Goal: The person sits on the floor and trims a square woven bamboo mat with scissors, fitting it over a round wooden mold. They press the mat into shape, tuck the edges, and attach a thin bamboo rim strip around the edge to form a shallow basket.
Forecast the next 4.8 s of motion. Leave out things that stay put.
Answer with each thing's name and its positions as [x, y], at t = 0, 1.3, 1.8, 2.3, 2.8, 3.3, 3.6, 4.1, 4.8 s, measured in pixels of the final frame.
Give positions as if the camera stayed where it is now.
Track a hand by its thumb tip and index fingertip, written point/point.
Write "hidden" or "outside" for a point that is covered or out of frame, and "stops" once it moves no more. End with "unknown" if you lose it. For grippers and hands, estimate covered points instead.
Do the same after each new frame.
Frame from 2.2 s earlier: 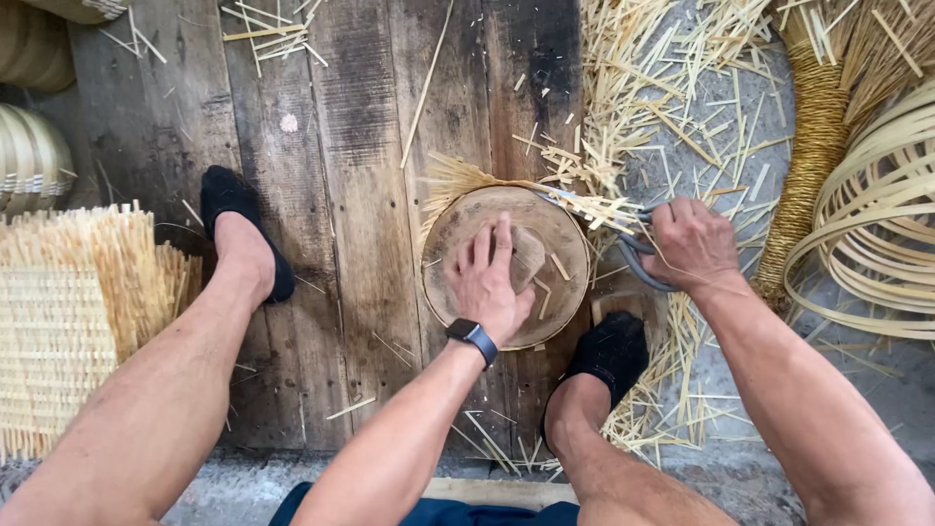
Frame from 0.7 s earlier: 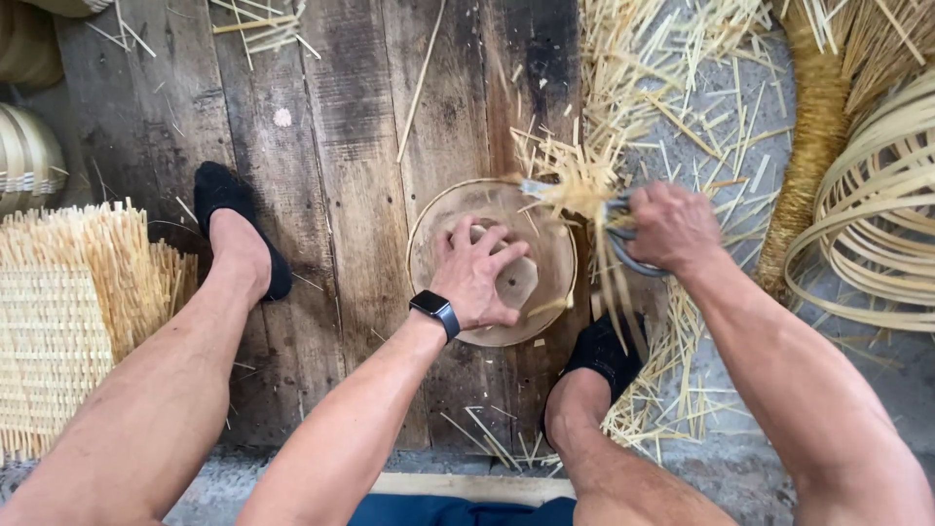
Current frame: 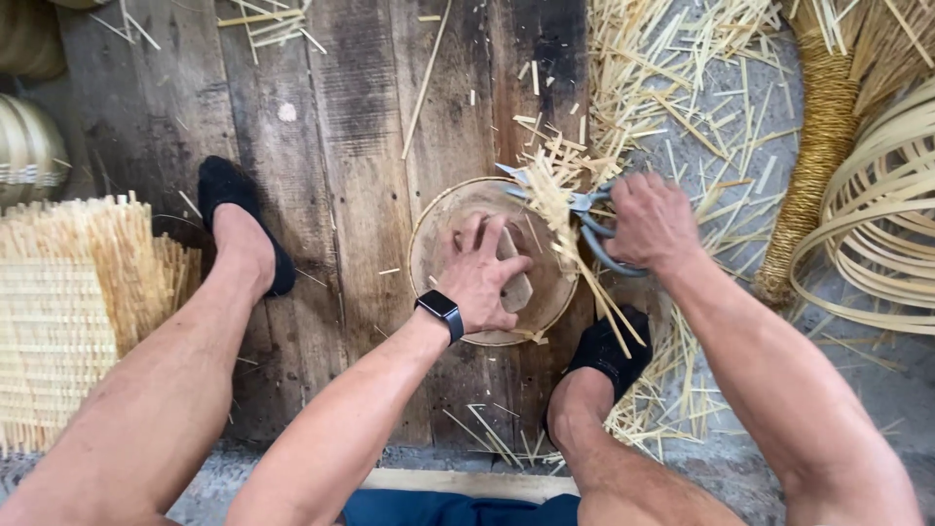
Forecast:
large metal scissors: [580, 207] [714, 176] stops
round wooden mold with handle: [494, 262] [487, 278] [497, 278] [491, 276] [493, 257] [487, 240] [529, 242] [524, 263] [693, 273]
shallow round woven basket: [494, 262] [490, 276] [495, 282] [489, 284] [500, 269] [486, 261] [511, 268] [503, 293] [445, 266]
left hand: [510, 326]/[527, 267] [538, 205]/[518, 200] [430, 234]/[425, 228] [417, 237]/[420, 237] [439, 306]/[448, 298] [464, 316]/[454, 294] [486, 311]/[443, 253] [468, 245]/[474, 224] [355, 280]/[380, 265]
right hand: [608, 223]/[627, 200] [559, 272]/[567, 271] [563, 290]/[577, 303] [579, 281]/[584, 286] [557, 299]/[551, 292] [553, 286]/[579, 260] [517, 304]/[577, 217] [519, 317]/[558, 238] [660, 337]/[731, 283]

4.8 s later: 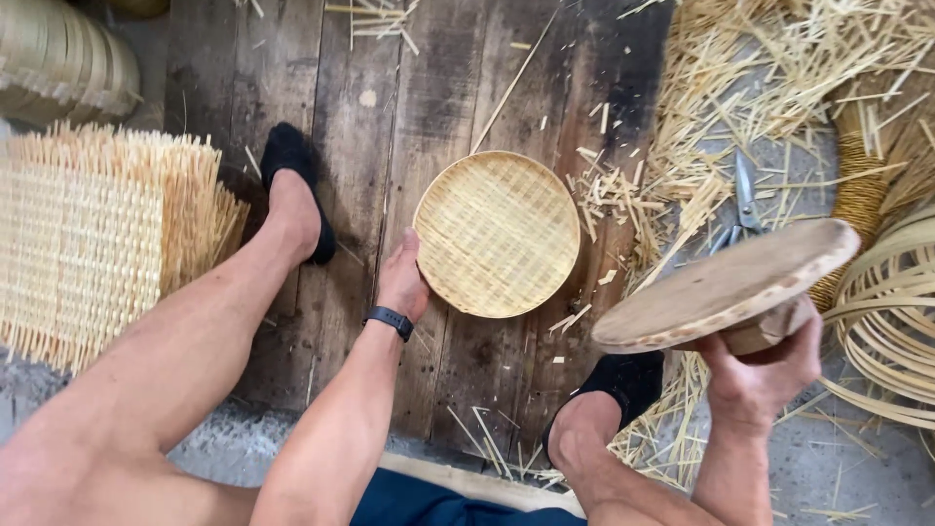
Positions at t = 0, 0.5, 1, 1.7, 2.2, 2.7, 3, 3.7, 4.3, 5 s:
round wooden mold with handle: [728, 286] [742, 307] [739, 306] [707, 311] [567, 258] [563, 242] [563, 242] hidden hidden hidden
shallow round woven basket: [497, 234] [499, 225] [503, 229] [313, 30] [337, 9] stops
woven bamboo mat: [76, 248] [76, 248] [76, 248] [76, 248] [76, 248] [45, 274] [41, 257] [545, 265] [543, 252] [545, 247]
left hand: [402, 231]/[424, 226] [471, 299]/[454, 294] [475, 295]/[462, 301] [334, 103]/[342, 107] [469, 245]/[482, 239] [171, 256]/[103, 238] [106, 259]/[96, 256] [514, 375]/[544, 334] [462, 242]/[453, 231] [523, 326]/[519, 320]
right hand: [698, 324]/[769, 292] [709, 339]/[776, 309] [704, 347]/[768, 314] [700, 339]/[750, 290] [651, 263]/[607, 226] [599, 321]/[590, 328] [621, 319]/[609, 316] [631, 278]/[618, 269] [602, 275]/[624, 266] [651, 274]/[674, 262]

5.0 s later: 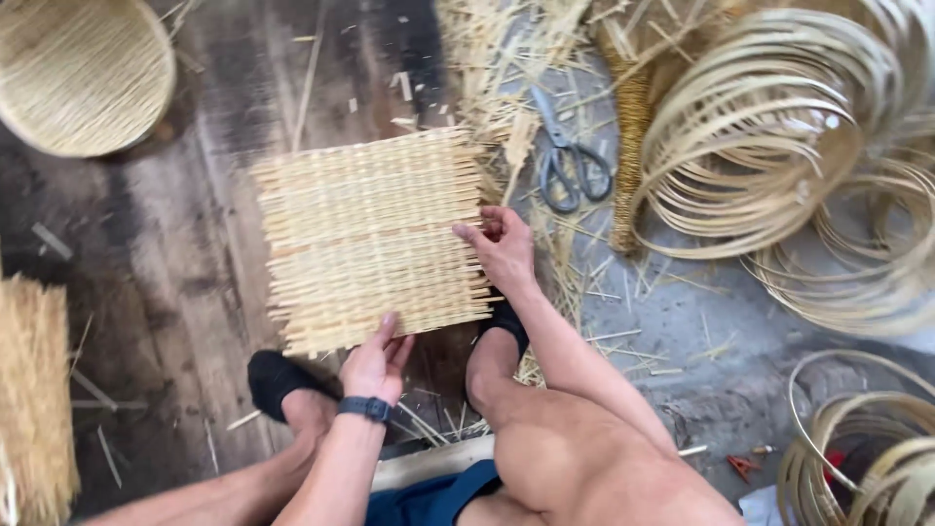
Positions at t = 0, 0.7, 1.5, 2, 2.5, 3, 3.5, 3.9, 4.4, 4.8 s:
woven bamboo mat: [374, 240] [347, 212] stops
bundle of bamboo hoops: [767, 131] [741, 95] [731, 117] [769, 234] [754, 279] [815, 310] [788, 287] [796, 277] [799, 279] [782, 279]
left hand: [388, 320]/[385, 316] [431, 404]/[429, 408] [632, 187]/[642, 205] [658, 240]/[661, 248] [654, 237]/[650, 246] [675, 193]/[699, 214] [650, 266]/[618, 229] [590, 244]/[581, 220] [476, 215]/[476, 197] [456, 199]/[457, 178]
right hand: [469, 226]/[485, 210] [663, 162]/[675, 177] [849, 10]/[879, 37] [925, 274]/[896, 298] [754, 320]/[731, 305] [740, 312]/[728, 323] [801, 295]/[833, 284] [848, 297]/[847, 309] [833, 314]/[840, 321] outside

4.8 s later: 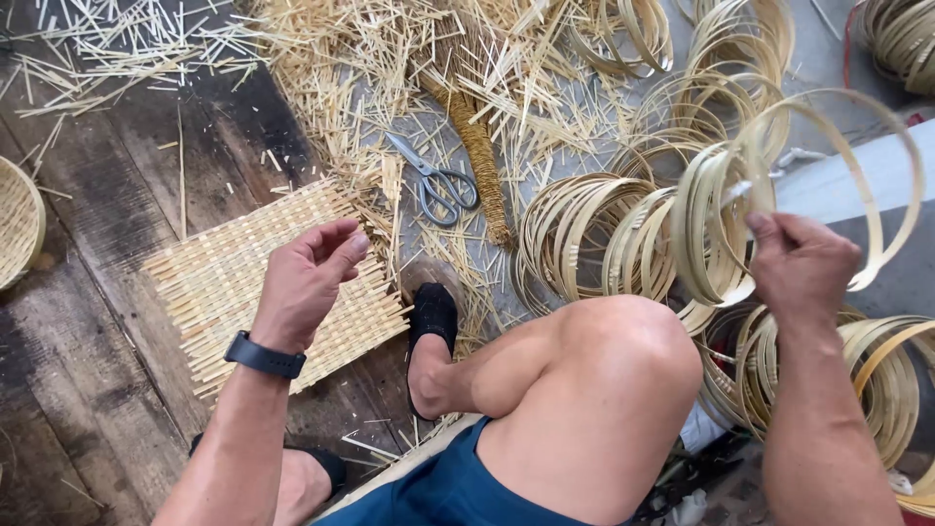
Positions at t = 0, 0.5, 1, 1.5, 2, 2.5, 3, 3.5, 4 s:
bundle of bamboo hoops: [643, 241] [611, 242] stops
thin bamboo rim hoop: [833, 190] [819, 102] [374, 238] [341, 316] [255, 202] [252, 239] [292, 294] [297, 295] [305, 298]
left hand: [362, 242]/[361, 228] [334, 220]/[348, 216] [244, 197]/[276, 197] [208, 160]/[252, 251] [94, 241]/[151, 232] [94, 245]/[129, 264] [215, 333]/[204, 322] [218, 339]/[216, 333] [236, 341]/[226, 340]
right hand: [758, 215]/[767, 218] [825, 191]/[806, 200] [353, 176]/[345, 108] [271, 260]/[261, 250] [364, 110]/[344, 150] [348, 161]/[335, 187] [356, 255]/[352, 235] [354, 252]/[359, 241] [359, 251]/[365, 240]

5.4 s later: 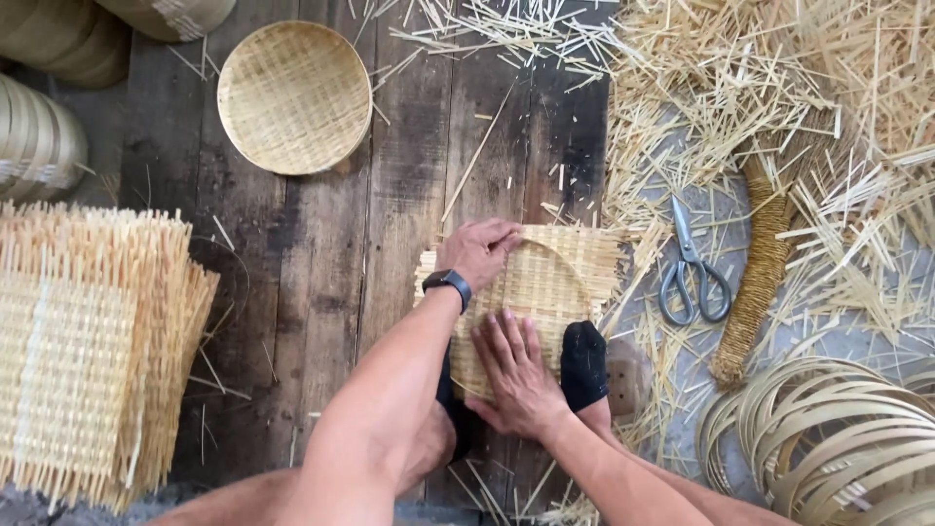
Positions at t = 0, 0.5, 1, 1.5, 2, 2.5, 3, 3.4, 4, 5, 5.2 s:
round wooden mold with handle: hidden hidden hidden hidden hidden hidden hidden hidden [542, 249] [518, 268] [516, 261]
woven bamboo mat: [523, 307] [527, 299] [524, 294] [526, 288] [531, 301] [532, 285] [534, 272] [531, 316] [634, 310] [590, 259] [578, 256]
thin bamboo rim hoop: [514, 319] [515, 312] [522, 301] [523, 296] [521, 310] [515, 298] [521, 302] [518, 305] [540, 256] [518, 271] [516, 263]
straw broom with gold handle: [770, 222] [770, 222] [770, 222] [770, 222] [770, 222] [770, 222] [770, 222] [770, 222] [798, 211] [848, 228] [848, 228]
left hand: [522, 240]/[518, 230] [523, 228]/[516, 225] [527, 223]/[518, 233] [527, 223]/[530, 213] [536, 218]/[519, 238] [529, 205]/[513, 227] [474, 218]/[458, 216] [476, 221]/[464, 233] [508, 335]/[514, 326] [532, 310]/[535, 235] [479, 297]/[554, 249]
right hand: [466, 400]/[480, 325] [470, 387]/[474, 325] [474, 382]/[474, 327] [474, 360]/[481, 308] [556, 234]/[552, 233] [566, 221]/[574, 255] [497, 217]/[515, 219] [553, 205]/[566, 193] [735, 300]/[771, 286] [668, 289]/[691, 273] [665, 326]/[673, 314]

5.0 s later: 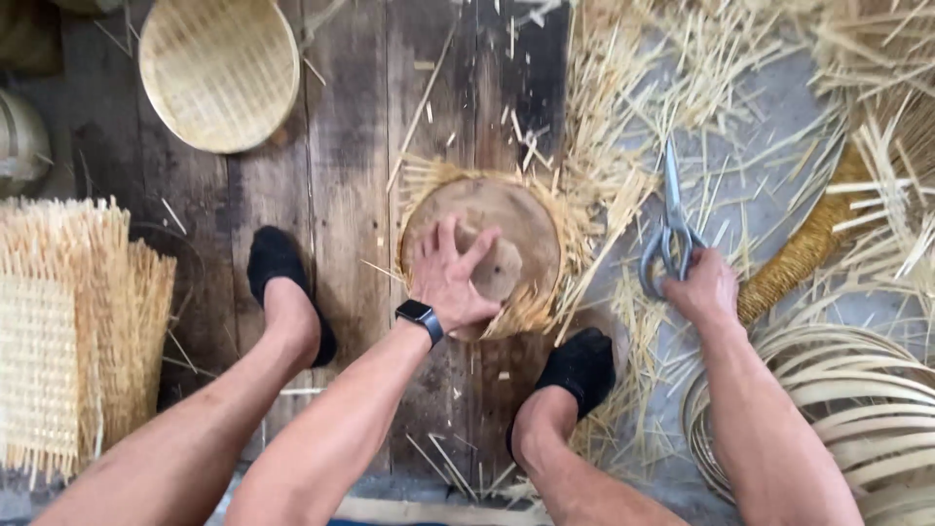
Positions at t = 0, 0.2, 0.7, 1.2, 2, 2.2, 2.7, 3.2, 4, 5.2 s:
large metal scissors: [673, 224] [676, 247] [611, 245] [616, 236] [605, 227] [596, 227] [589, 223] [600, 231] [600, 221] [591, 218]
round wooden mold with handle: [482, 253] [482, 245] [501, 256] [499, 260] [498, 261] [505, 269] [497, 269] [487, 265] [491, 263] [495, 268]
woven bamboo mat: [486, 253] [487, 245] [501, 258] [499, 265] [496, 266] [501, 274] [493, 270] [487, 265] [491, 263] [495, 268]
thin bamboo rim hoop: [482, 256] [482, 247] [501, 258] [499, 263] [498, 262] [505, 271] [497, 269] [487, 265] [491, 263] [495, 268]
left hand: [501, 295]/[494, 218] [452, 281]/[516, 232] [534, 292]/[487, 208] [515, 309]/[514, 218] [500, 302]/[491, 213] [498, 307]/[504, 219] [476, 308]/[521, 234] [515, 311]/[508, 252] [525, 291]/[467, 209] [500, 312]/[516, 226]
right hand: [668, 269]/[698, 250] [659, 310]/[673, 296] [628, 263]/[658, 257] [643, 247]/[661, 241] [636, 243]/[653, 239] [605, 247]/[646, 222] [623, 242]/[639, 230] [628, 241]/[646, 242] [630, 237]/[647, 224] [624, 229]/[636, 216]

